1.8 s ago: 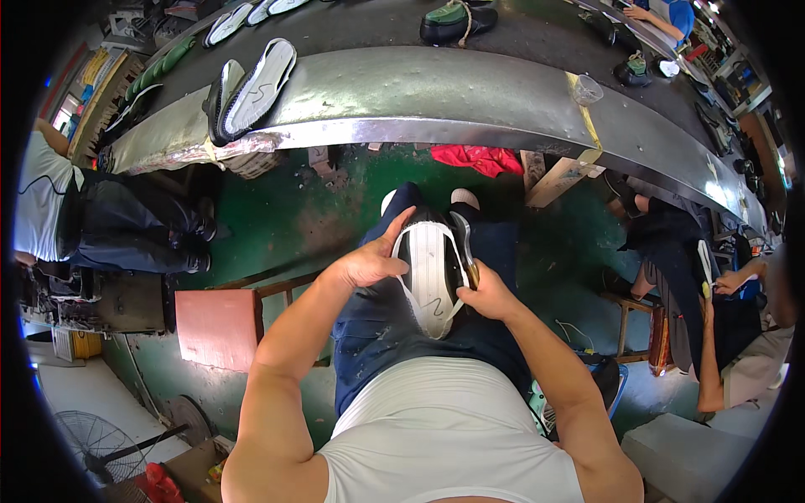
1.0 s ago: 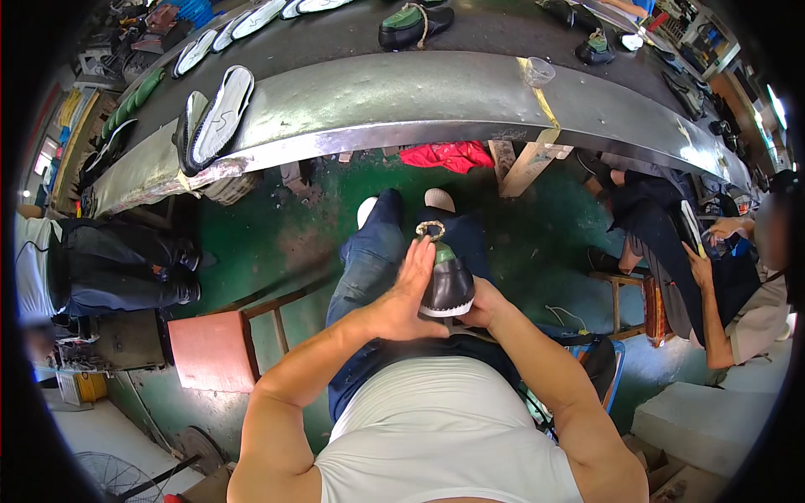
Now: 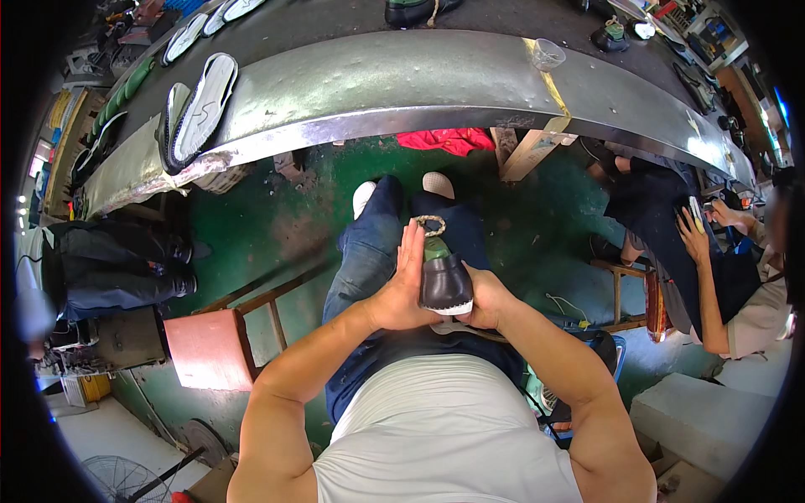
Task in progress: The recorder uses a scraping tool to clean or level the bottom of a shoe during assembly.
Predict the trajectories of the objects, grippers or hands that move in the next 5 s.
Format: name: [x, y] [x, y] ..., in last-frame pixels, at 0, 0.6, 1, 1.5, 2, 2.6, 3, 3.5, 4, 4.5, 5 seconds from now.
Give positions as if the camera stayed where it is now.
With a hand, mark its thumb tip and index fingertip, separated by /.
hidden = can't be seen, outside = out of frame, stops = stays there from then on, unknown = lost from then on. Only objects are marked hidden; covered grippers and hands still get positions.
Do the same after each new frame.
black shoe on green last with white insole: [444, 274] [433, 256] [423, 240] [409, 214] [432, 269] [434, 272] [442, 271] [437, 267] [439, 268] [441, 269] [443, 247]
metal lasting pliers with hammer head: [463, 329] [463, 329] [463, 329] [474, 331] [499, 250] [465, 272] [450, 294] [455, 299] [477, 266] [459, 258] [505, 275]
left hand: [446, 310]/[418, 224] [432, 286]/[413, 208] [427, 272]/[406, 207] [417, 241]/[386, 193] [441, 275]/[436, 255] [411, 281]/[429, 262] [418, 305]/[418, 254] [408, 255]/[415, 248] [429, 276]/[437, 244] [420, 289]/[407, 259] [416, 272]/[403, 213]
right hand: [460, 257]/[442, 269] [444, 293]/[439, 221] [431, 267]/[426, 211] [484, 351]/[488, 317] [498, 264]/[487, 279] [477, 296]/[483, 287] [472, 302]/[475, 285] [469, 317]/[472, 303] [484, 289]/[490, 281] [466, 279]/[473, 280] [499, 284]/[493, 291]

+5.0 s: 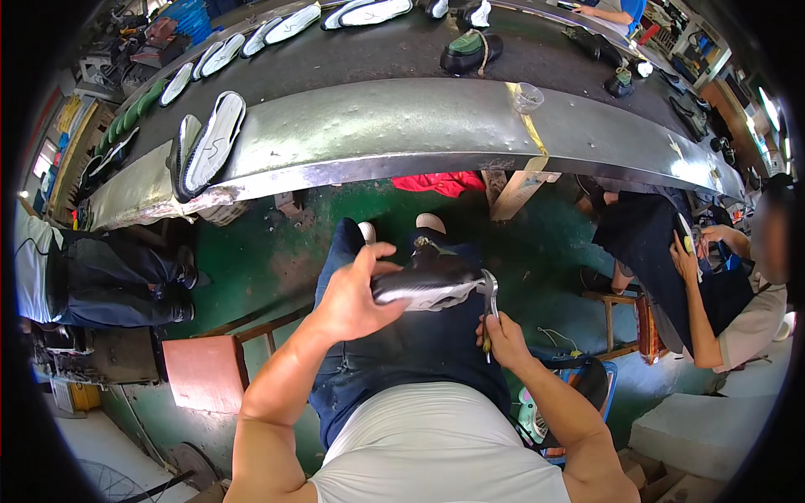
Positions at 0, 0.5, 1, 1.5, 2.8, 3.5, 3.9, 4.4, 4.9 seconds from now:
black shoe on green last with white insole: [428, 282] [422, 308] [429, 310] [430, 308] [431, 307] [403, 196] [399, 188] [436, 56] [472, 49]
metal lasting pliers with hammer head: [489, 308] [473, 318] [451, 318] [455, 312] [444, 330] [459, 359] stops
left hand: [403, 304]/[391, 252] [423, 309]/[415, 289] [410, 312]/[409, 305] [426, 317]/[408, 286] [421, 346]/[407, 299] [363, 188]/[419, 187] [361, 189]/[417, 190] [408, 35]/[439, 52] [423, 36]/[411, 36]
right hand: [485, 317]/[480, 324] [478, 344]/[478, 335] [467, 339]/[476, 332] [472, 322]/[472, 307] [453, 339]/[464, 345] [465, 356]/[473, 334] [453, 306]/[458, 289] [452, 276]/[454, 266] [481, 182]/[485, 174]

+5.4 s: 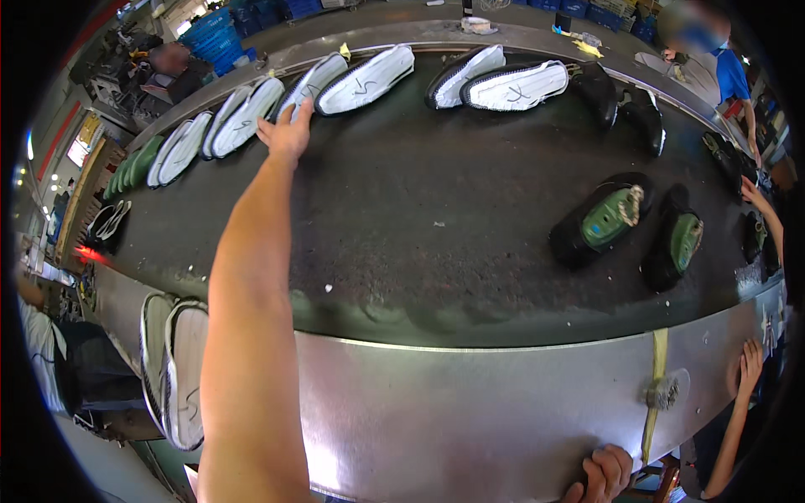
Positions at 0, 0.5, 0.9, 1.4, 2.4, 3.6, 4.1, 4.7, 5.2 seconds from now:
metal lasting pliers with hammer head: hidden hidden hidden outside [496, 476] outside [549, 502] [548, 494] [481, 502]
black shoe with marked white insole: [365, 79] [385, 85] [349, 255] [337, 436] outside outside stops
black shoe with marked white insole: [309, 87] [327, 85] [304, 204] [241, 384] [249, 435] stops
left hand: [314, 101]/[293, 106] [362, 104]/[323, 112] [304, 286]/[269, 274] [315, 468]/[270, 421] outside outside outside outside outside
right hand: [575, 484]/[590, 461] [572, 482]/[583, 459] [559, 475]/[571, 463] outside outside outside outside outside outside

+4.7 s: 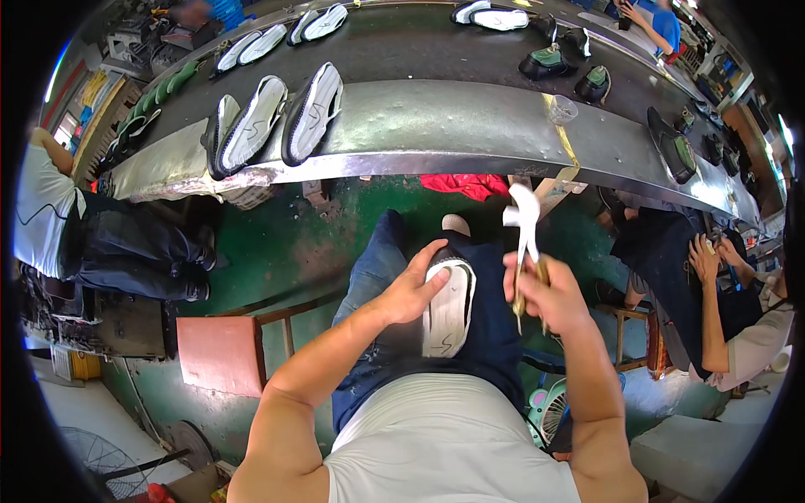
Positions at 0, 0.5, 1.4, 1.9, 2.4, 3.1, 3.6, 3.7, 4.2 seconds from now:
metal lasting pliers with hammer head: [527, 245] [474, 296] [483, 259] [487, 287] [495, 321] [459, 326] [487, 298] [491, 290] [477, 289]
black shoe with marked white insole: [447, 302] [441, 299] [452, 303] [452, 297] [456, 299] stops
left hand: [448, 272]/[444, 244] [437, 265]/[436, 240] [453, 269]/[453, 241] [434, 303]/[439, 268] [444, 335]/[429, 292] [426, 289]/[427, 284] [452, 307]/[456, 278] [452, 306]/[456, 277] [446, 323]/[445, 290]
right hand: [518, 277]/[505, 268] [470, 316]/[466, 314] [486, 298]/[494, 299] [467, 301]/[481, 297] [502, 337]/[502, 322] [470, 348]/[476, 336] [493, 321]/[501, 319] [494, 308]/[501, 310] [482, 306]/[490, 306]

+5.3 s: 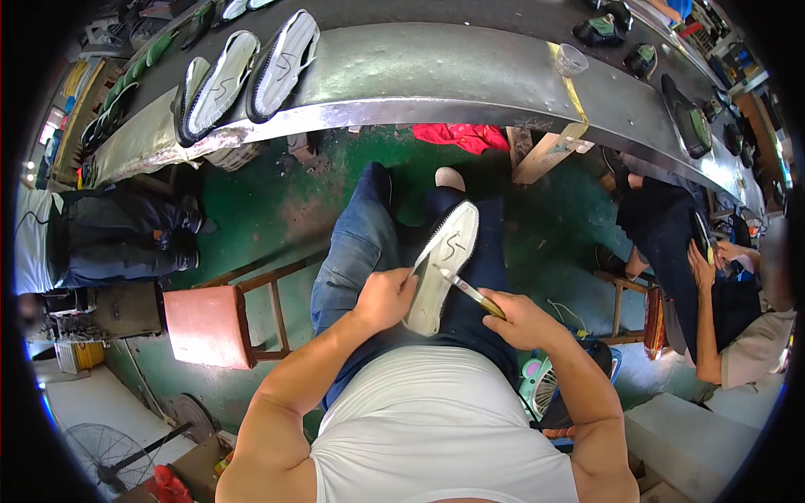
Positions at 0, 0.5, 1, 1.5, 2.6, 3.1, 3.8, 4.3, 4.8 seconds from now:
metal lasting pliers with hammer head: [472, 292] [458, 292] [470, 274] [464, 245] [486, 278] [478, 273] [478, 274] [455, 281] [443, 276]
black shoe with marked white insole: [441, 267] [440, 267] [443, 263] [447, 267] [421, 154] outside outside stops
black shoe with marked white insole: [282, 65] [282, 65] [282, 65] [282, 65] [282, 65] [282, 65] [315, 134] [407, 264] [411, 268]
left hand: [418, 283]/[419, 274] [422, 269]/[424, 249] [433, 269]/[421, 236] [439, 279]/[447, 246] [383, 204]/[384, 155] [390, 6]/outside [312, 68]/[327, 55] [406, 235]/[404, 199] [402, 239]/[400, 203]
right hand: [486, 317]/[481, 291] [463, 315]/[469, 305] [466, 297]/[464, 298] [471, 260]/[477, 270] [492, 291]/[479, 301] [488, 283]/[471, 294] [485, 283]/[470, 293] [455, 317]/[451, 304] [444, 298]/[436, 295]

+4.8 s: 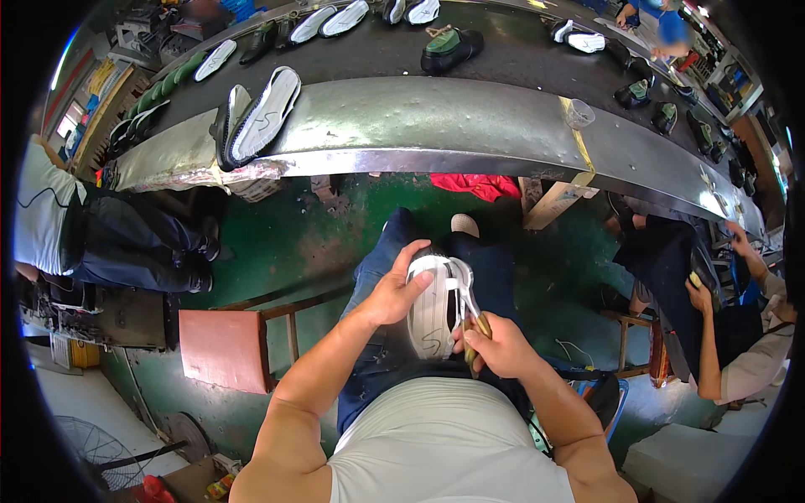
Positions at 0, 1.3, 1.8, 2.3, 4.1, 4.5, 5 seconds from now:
metal lasting pliers with hammer head: [468, 308] [459, 287] [514, 301] [473, 270] [502, 298] [491, 282] [481, 310]
black shoe with marked white insole: [435, 303] [432, 303] [445, 312] [443, 326] [463, 301] [461, 303] [471, 299]
left hand: [431, 275]/[429, 243] [429, 267]/[431, 242] [440, 305]/[438, 262] [443, 345]/[430, 298] [459, 305]/[467, 276] [446, 312]/[438, 292] [449, 342]/[444, 287]
right hand: [469, 328]/[461, 326] [464, 306]/[469, 296] [491, 330]/[492, 318] [458, 297]/[460, 286] [505, 319]/[510, 317] [492, 305]/[501, 307] [485, 326]/[491, 331]

